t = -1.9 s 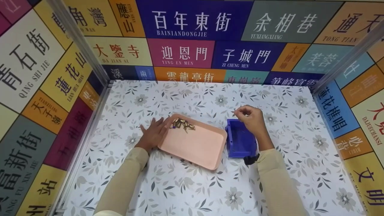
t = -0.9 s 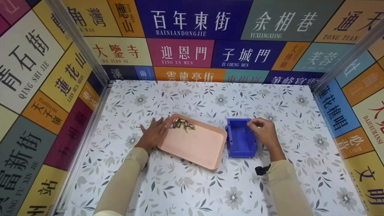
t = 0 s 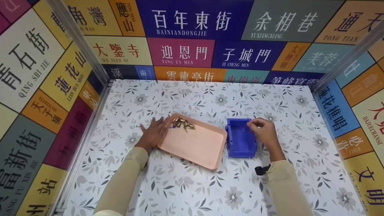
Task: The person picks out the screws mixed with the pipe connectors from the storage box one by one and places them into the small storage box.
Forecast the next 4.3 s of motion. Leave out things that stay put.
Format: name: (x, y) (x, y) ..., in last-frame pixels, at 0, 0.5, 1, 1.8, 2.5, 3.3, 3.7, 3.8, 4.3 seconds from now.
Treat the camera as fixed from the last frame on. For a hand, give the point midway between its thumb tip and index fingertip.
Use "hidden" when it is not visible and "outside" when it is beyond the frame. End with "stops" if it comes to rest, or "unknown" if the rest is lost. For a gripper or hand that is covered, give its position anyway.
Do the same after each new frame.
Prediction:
right hand: (251, 121) (245, 119) (228, 115) (199, 116) (183, 121) (175, 124) stops

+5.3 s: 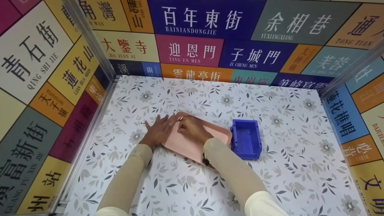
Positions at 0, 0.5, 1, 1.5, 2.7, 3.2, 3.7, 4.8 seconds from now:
small metal screw: (179, 127) (180, 127) (181, 126) (190, 114) (247, 115) (249, 122) (248, 124) hidden
right hand: (182, 127) (183, 127) (185, 124) (193, 114) (252, 114) (254, 120) (253, 122) (244, 120)

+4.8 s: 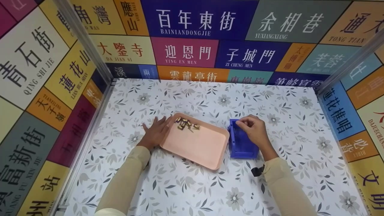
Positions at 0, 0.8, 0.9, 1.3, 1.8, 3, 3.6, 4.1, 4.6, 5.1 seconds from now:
small metal screw: hidden hidden hidden hidden hidden hidden hidden (190, 126) (191, 125) (203, 120)
right hand: (241, 120) (205, 118) (203, 118) (195, 121) (190, 124) (194, 127) (195, 129) (195, 125) (196, 123) (208, 119)

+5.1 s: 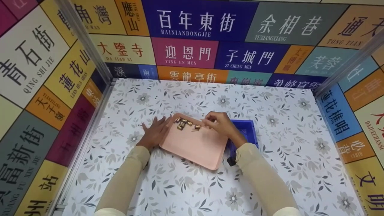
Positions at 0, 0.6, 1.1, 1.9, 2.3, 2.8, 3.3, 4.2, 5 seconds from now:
small metal screw: (202, 121) (224, 115) (240, 117) (246, 124) (246, 125) hidden hidden hidden hidden
right hand: (207, 119) (229, 115) (246, 118) (251, 123) (251, 124) (251, 123) (250, 123) (219, 118) (198, 118)

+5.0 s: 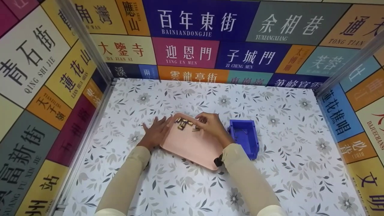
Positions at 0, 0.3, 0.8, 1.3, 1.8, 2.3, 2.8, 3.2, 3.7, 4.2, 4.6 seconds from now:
small metal screw: hidden hidden hidden hidden hidden hidden hidden hidden (192, 123) (197, 118) (209, 115)
right hand: (199, 118) (196, 120) (194, 121) (195, 123) (196, 126) (196, 126) (195, 128) (195, 126) (196, 122) (202, 116) (214, 113)

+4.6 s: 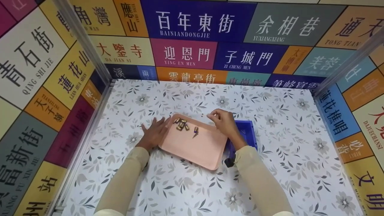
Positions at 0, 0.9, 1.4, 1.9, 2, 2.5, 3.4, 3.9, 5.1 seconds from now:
small metal screw: (208, 115) (240, 119) (242, 122) (243, 123) (243, 122) hidden hidden hidden hidden
right hand: (212, 114) (244, 117) (248, 120) (248, 120) (248, 121) (246, 120) (210, 123) (201, 124) (198, 131)

